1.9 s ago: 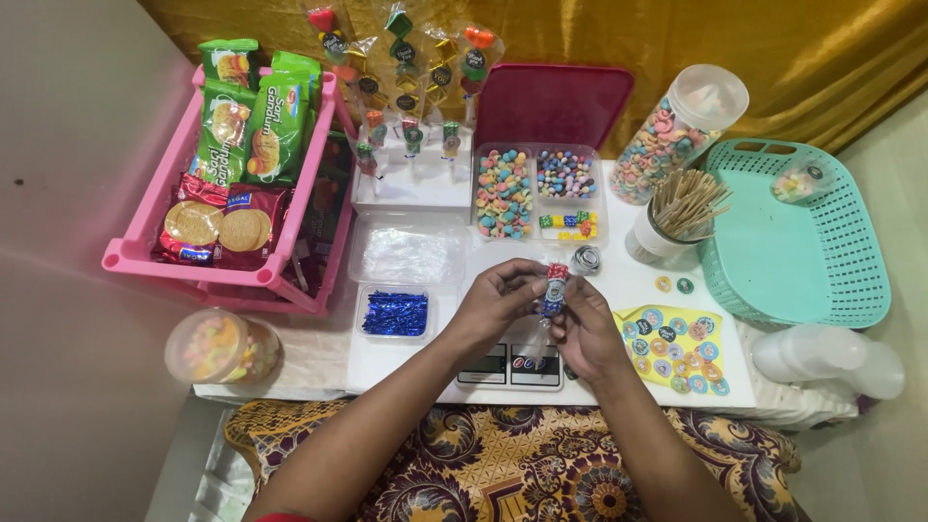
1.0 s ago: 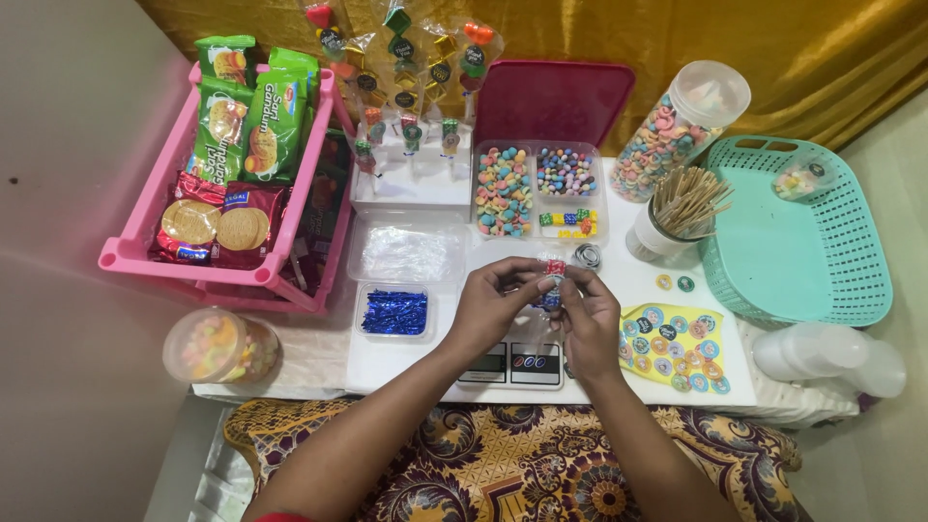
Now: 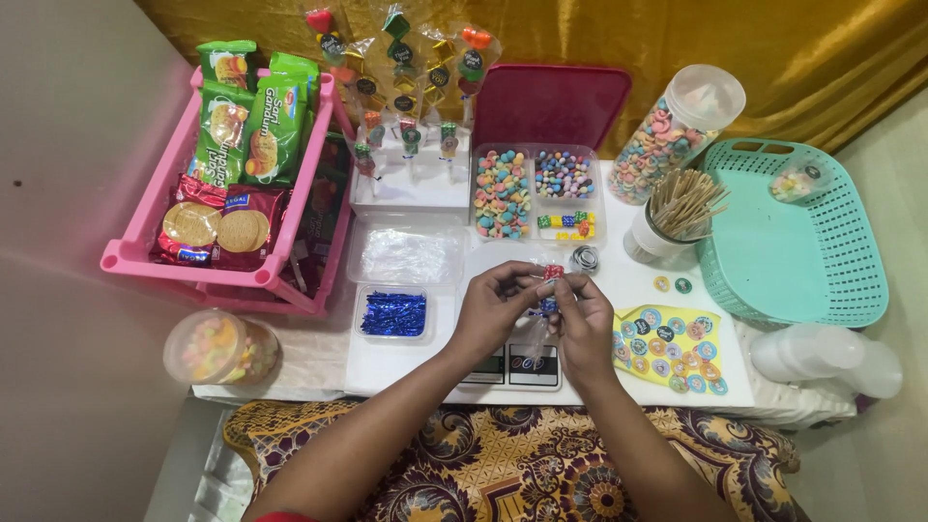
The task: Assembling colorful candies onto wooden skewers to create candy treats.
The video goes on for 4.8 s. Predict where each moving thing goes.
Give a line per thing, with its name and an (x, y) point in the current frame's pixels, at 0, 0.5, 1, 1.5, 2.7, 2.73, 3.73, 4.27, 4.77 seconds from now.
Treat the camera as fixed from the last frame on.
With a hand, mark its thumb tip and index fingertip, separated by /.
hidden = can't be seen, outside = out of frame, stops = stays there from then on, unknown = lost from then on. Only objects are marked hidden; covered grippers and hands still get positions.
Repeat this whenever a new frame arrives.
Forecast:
wrapped red and blue candy skewer: (551, 293) (549, 297) (518, 263) (534, 243) (401, 166) (401, 166) (411, 158) stops
left hand: (552, 292)/(546, 273) (547, 295)/(543, 277) (517, 260)/(508, 241) (536, 283)/(527, 263) (408, 183)/(401, 171) (408, 183)/(401, 171) (411, 188)/(409, 179) (403, 193)/(398, 180) (409, 193)/(400, 178)
right hand: (562, 280)/(555, 286) (565, 283)/(558, 292) (514, 322)/(520, 295) (528, 303)/(526, 293) (512, 310)/(508, 304) (513, 309)/(508, 305) (514, 309)/(509, 305) (488, 496)/(483, 495) unknown

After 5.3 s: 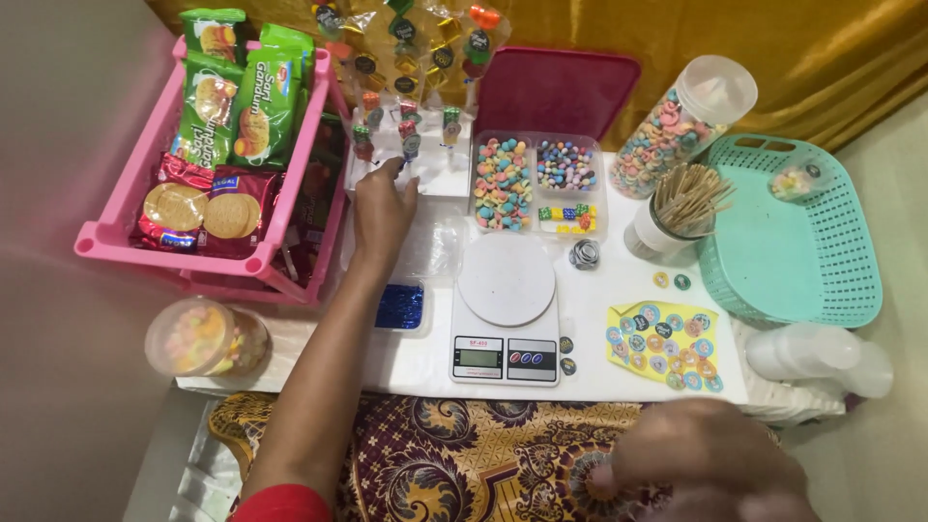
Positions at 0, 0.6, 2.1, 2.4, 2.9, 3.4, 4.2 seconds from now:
bare wooden skewer: hidden hidden hidden (694, 209) (701, 222) (734, 175) (686, 186)
left hand: (413, 184)/(401, 163) (411, 187)/(409, 186) (441, 218)/(442, 206) (446, 220)/(446, 209) (446, 223)/(449, 211) (451, 221)/(453, 208) (545, 209)/(554, 206)
right hand: (620, 478)/(608, 479) (637, 256)/(634, 252) (686, 229)/(711, 204) (683, 222)/(693, 208) (738, 215)/(744, 203) (743, 248)/(736, 219) (677, 233)/(672, 215)

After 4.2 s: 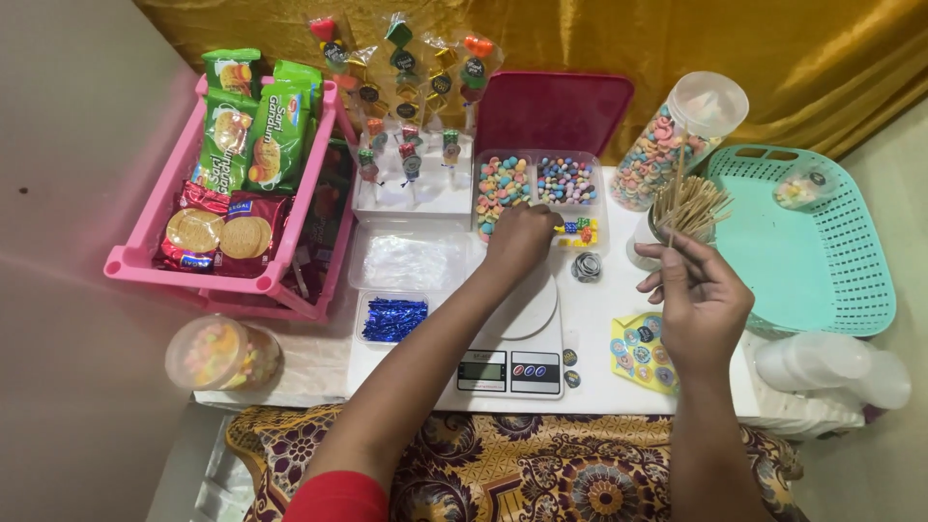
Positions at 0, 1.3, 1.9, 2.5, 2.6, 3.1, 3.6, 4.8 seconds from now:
bare wooden skewer: (676, 207) (590, 258) (542, 283) (530, 289) stops
yellow cube candy: (557, 228) (532, 225) (497, 221) (494, 220) (495, 219) (496, 221) (497, 223) (501, 232)
left hand: (548, 229)/(556, 227) (531, 238)/(531, 216) (496, 228)/(491, 203) (491, 223)/(489, 209) (491, 222)/(489, 209) (491, 223)/(490, 209) (493, 225)/(492, 213) (495, 234)/(486, 207)
right hand: (669, 252)/(663, 235) (602, 285)/(589, 270) (562, 308)/(544, 302) (552, 313)/(534, 307) (552, 313)/(534, 307) (550, 314)/(532, 308) (549, 314)/(531, 308) (542, 317)/(525, 310)

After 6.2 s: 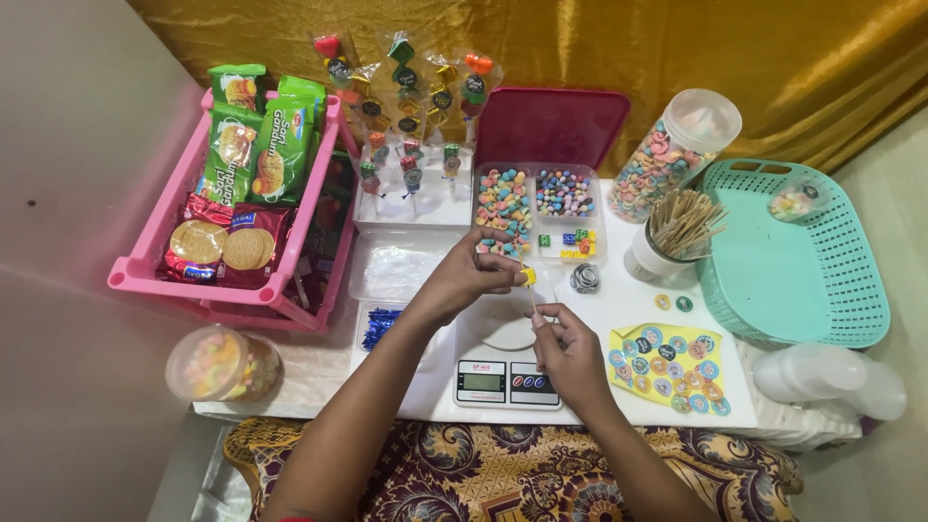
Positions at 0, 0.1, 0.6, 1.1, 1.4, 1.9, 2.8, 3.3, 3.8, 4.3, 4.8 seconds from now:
yellow cube candy: (528, 276) (529, 276) (526, 270) (495, 240) (491, 235) (495, 240) (497, 244) (498, 244) (509, 252) (523, 264) (536, 280)
left hand: (515, 279)/(506, 241) (517, 280)/(508, 242) (516, 272)/(500, 237) (488, 242)/(468, 219) (482, 236)/(469, 225) (484, 238)/(487, 232) (490, 242)/(493, 234) (494, 245)/(494, 237) (507, 255)/(503, 244) (520, 268)/(510, 252) (533, 288)/(526, 268)

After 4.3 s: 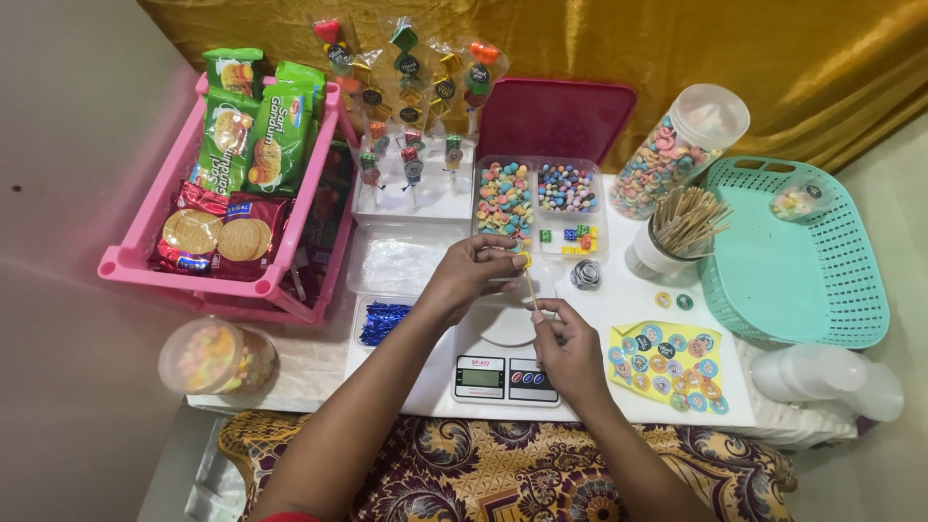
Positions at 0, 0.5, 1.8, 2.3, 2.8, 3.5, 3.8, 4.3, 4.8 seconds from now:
bare wooden skewer: (534, 299) (541, 298) (527, 296) (588, 281) (608, 270) (622, 273) (619, 275) (554, 293) (538, 302)
yellow cube candy: (525, 260) (538, 276) (501, 236) (540, 276) (552, 288) (551, 294) (549, 293) (523, 261) (520, 254)
left hand: (522, 264)/(512, 248) (535, 284)/(528, 264) (502, 242)/(489, 224) (531, 283)/(539, 253) (541, 297)/(554, 266) (542, 286)/(542, 288) (539, 287)/(539, 287) (517, 259)/(515, 257) (516, 258)/(514, 247)
right hand: (541, 315)/(527, 311) (544, 314)/(531, 306) (539, 320)/(525, 318) (568, 300)/(561, 312) (562, 299)/(582, 306) (560, 299)/(591, 324) (558, 297)/(583, 324) (557, 306)/(551, 347) (543, 315)/(547, 351)

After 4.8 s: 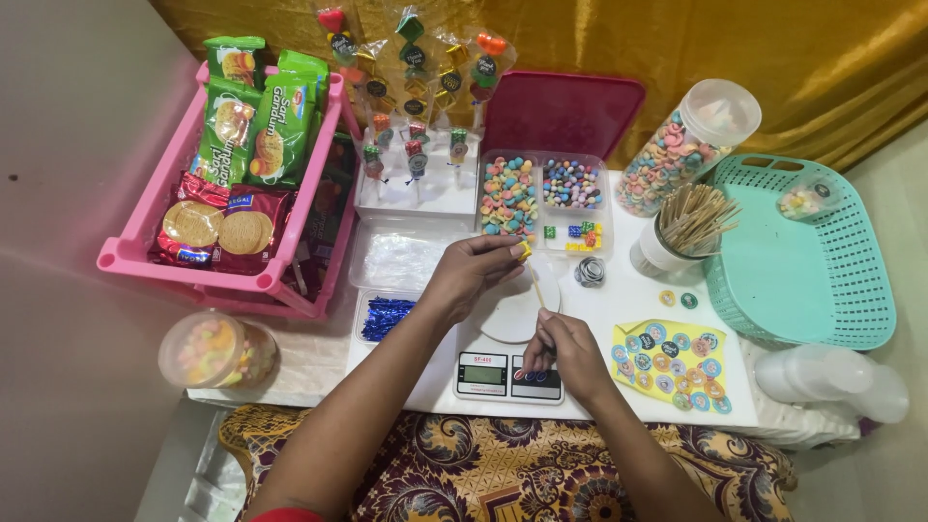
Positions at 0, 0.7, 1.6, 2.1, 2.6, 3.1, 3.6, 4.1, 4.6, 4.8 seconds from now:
bare wooden skewer: (541, 299) (540, 299) (543, 297) (552, 292) (553, 289) (554, 288) (558, 287) (548, 294) (540, 301) (541, 301)
yellow cube candy: (523, 249) (525, 252) (535, 260) (549, 275) (551, 279) (553, 279) (538, 260) (524, 251) stops
left hand: (520, 254)/(518, 242) (523, 255)/(519, 243) (532, 264)/(526, 252) (545, 280)/(535, 259) (549, 283)/(529, 257) (548, 283)/(530, 258) (532, 262)/(516, 248) (517, 245)/(509, 247) (512, 246)/(515, 249) (512, 248)/(516, 251)

